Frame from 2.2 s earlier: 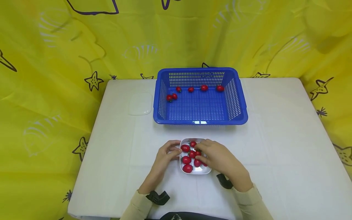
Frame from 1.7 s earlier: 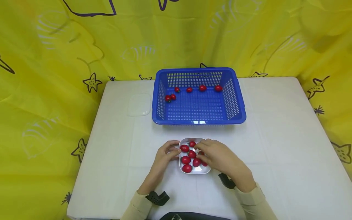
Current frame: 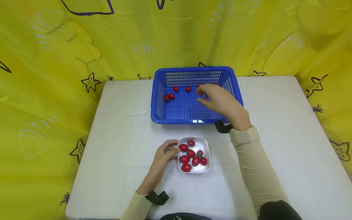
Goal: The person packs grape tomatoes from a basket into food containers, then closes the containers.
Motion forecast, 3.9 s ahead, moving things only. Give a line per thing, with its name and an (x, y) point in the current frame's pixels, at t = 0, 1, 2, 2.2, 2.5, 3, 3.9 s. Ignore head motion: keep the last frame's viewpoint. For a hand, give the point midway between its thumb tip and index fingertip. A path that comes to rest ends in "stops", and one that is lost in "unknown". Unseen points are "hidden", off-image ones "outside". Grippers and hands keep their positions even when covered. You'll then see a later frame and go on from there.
red grape tomato: hidden hidden (201, 90) (200, 91) (201, 91) (199, 90) (197, 97)
right hand: (199, 98) (199, 82) (201, 91) (201, 92) (202, 92) (199, 93) (196, 101)

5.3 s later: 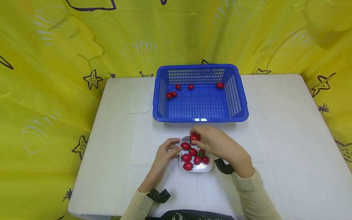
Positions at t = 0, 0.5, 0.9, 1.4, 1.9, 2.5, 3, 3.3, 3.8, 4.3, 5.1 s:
red grape tomato: (195, 138) (194, 145) (194, 146) (197, 145) (201, 149) stops
right hand: (194, 141) (193, 149) (194, 149) (195, 148) (198, 140) (204, 115) (206, 99) (207, 91) (216, 86) (220, 85) (222, 87)

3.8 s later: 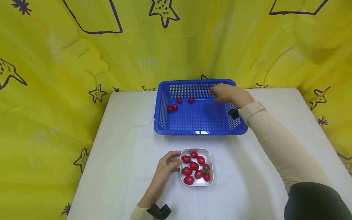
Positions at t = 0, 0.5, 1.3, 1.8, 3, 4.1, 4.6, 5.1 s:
red grape tomato: hidden hidden hidden hidden (212, 107) (204, 133) (198, 149) (196, 160)
right hand: (214, 99) (218, 97) (220, 99) (220, 103) (213, 110) (205, 134) (200, 151) (198, 162)

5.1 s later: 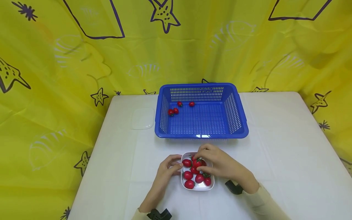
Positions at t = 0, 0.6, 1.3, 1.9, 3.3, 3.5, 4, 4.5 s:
right hand: (199, 166) (199, 169) (198, 167) (201, 146) (189, 104) (190, 103) (192, 106) (193, 108)

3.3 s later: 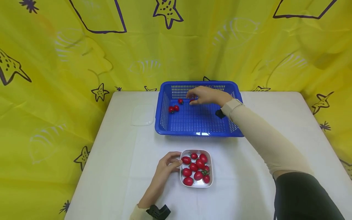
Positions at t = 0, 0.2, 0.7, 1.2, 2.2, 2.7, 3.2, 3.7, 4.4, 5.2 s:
red grape tomato: hidden hidden (192, 102) (193, 104) (192, 109) (192, 123) (193, 144) (194, 156) (193, 160) (193, 161)
right hand: (190, 102) (191, 101) (192, 104) (193, 105) (192, 112) (193, 127) (194, 148) (194, 160) (196, 164) (195, 163)

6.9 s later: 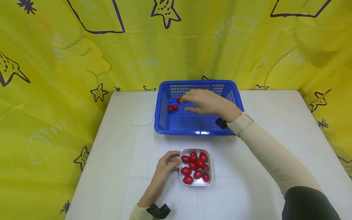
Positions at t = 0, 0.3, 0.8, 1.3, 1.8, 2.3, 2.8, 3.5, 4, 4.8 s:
red grape tomato: (179, 100) (179, 100) (179, 100) (179, 102) (180, 102) (180, 103) (185, 111) (192, 130) (194, 146) (193, 157)
right hand: (186, 109) (183, 104) (180, 101) (180, 104) (181, 104) (183, 104) (187, 114) (193, 135) (196, 149) (194, 160)

